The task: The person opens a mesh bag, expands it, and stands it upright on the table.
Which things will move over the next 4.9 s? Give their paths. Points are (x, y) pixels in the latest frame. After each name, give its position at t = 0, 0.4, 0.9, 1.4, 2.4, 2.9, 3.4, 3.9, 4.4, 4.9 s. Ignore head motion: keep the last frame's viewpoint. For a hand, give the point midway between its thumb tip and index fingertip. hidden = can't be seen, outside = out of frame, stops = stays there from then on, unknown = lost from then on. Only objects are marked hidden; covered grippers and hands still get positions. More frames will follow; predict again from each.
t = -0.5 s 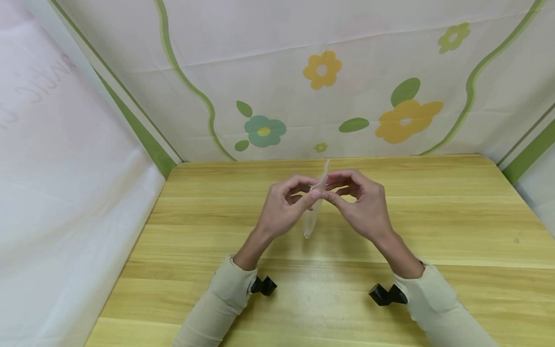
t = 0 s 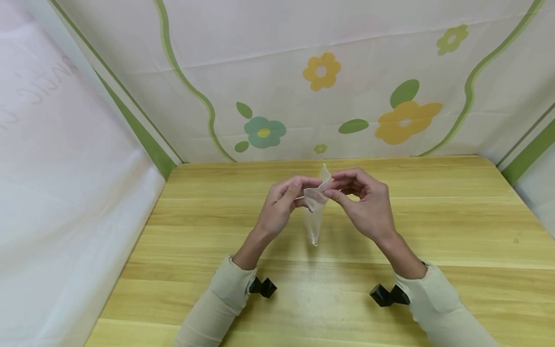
left hand: (312, 181) (321, 191) (317, 192) (307, 186) (315, 192) stops

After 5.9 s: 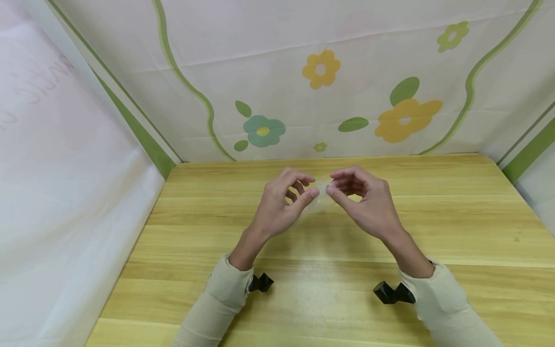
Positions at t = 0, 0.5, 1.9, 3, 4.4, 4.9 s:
sheer white mesh drawstring bag: (322, 193) (322, 187) (330, 173) (322, 170) (321, 162) (321, 163)
left hand: (317, 188) (317, 192) (318, 191) (310, 186) (309, 182) (303, 181)

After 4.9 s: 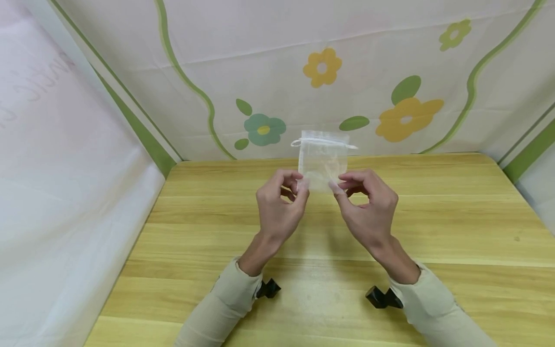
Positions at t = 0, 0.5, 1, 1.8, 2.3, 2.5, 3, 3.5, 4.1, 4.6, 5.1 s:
sheer white mesh drawstring bag: (323, 162) (315, 159) (325, 161) (320, 161) (321, 160) (322, 160) (321, 165) (320, 177) (319, 175) (323, 181) (323, 182)
left hand: (304, 180) (299, 175) (306, 182) (304, 176) (307, 177) (304, 176) (310, 180) (316, 188) (308, 178) (314, 182) (312, 181)

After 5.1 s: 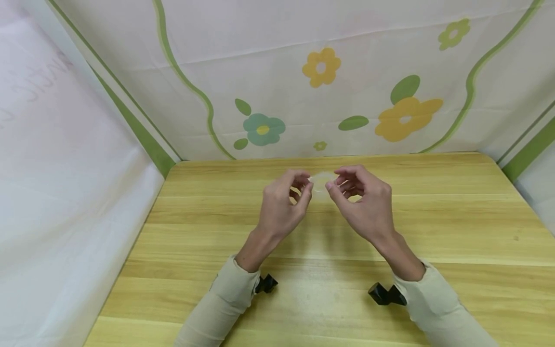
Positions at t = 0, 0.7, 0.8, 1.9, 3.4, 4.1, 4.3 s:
sheer white mesh drawstring bag: (322, 182) (320, 180) (319, 180) (322, 177) (326, 170) (325, 166) (324, 163)
right hand: (333, 179) (335, 180) (335, 180) (339, 177) (348, 170) (342, 177) (344, 174)

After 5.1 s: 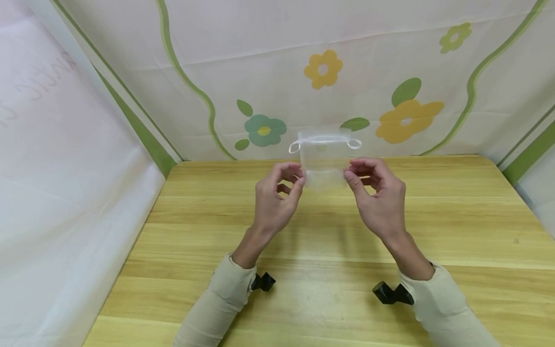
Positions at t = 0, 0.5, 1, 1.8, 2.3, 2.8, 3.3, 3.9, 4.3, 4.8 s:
sheer white mesh drawstring bag: (325, 162) (324, 169) (319, 169) (321, 177) (322, 179) (322, 184) stops
left hand: (303, 173) (306, 176) (303, 176) (309, 182) (303, 176) (309, 180) (311, 183) (303, 176) (311, 181) (316, 187)
right hand: (349, 168) (347, 171) (343, 175) (338, 182) (345, 175) (339, 178) (338, 179) (347, 176) (344, 178) (338, 181)

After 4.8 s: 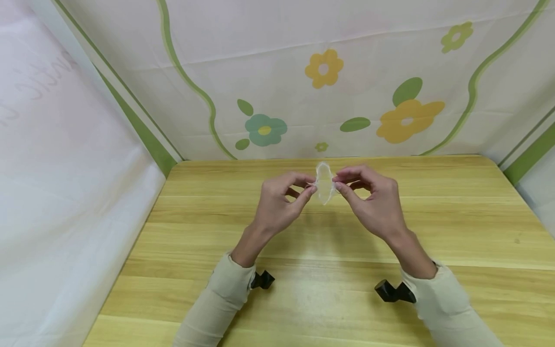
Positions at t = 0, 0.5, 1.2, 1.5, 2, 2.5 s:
sheer white mesh drawstring bag: (324, 184) (323, 186) (323, 187) (324, 189) (321, 196) (318, 199)
left hand: (316, 186) (315, 187) (309, 183) (314, 188) (312, 191) (308, 195)
right hand: (338, 181) (337, 182) (339, 185) (337, 189) (333, 190) (333, 194)

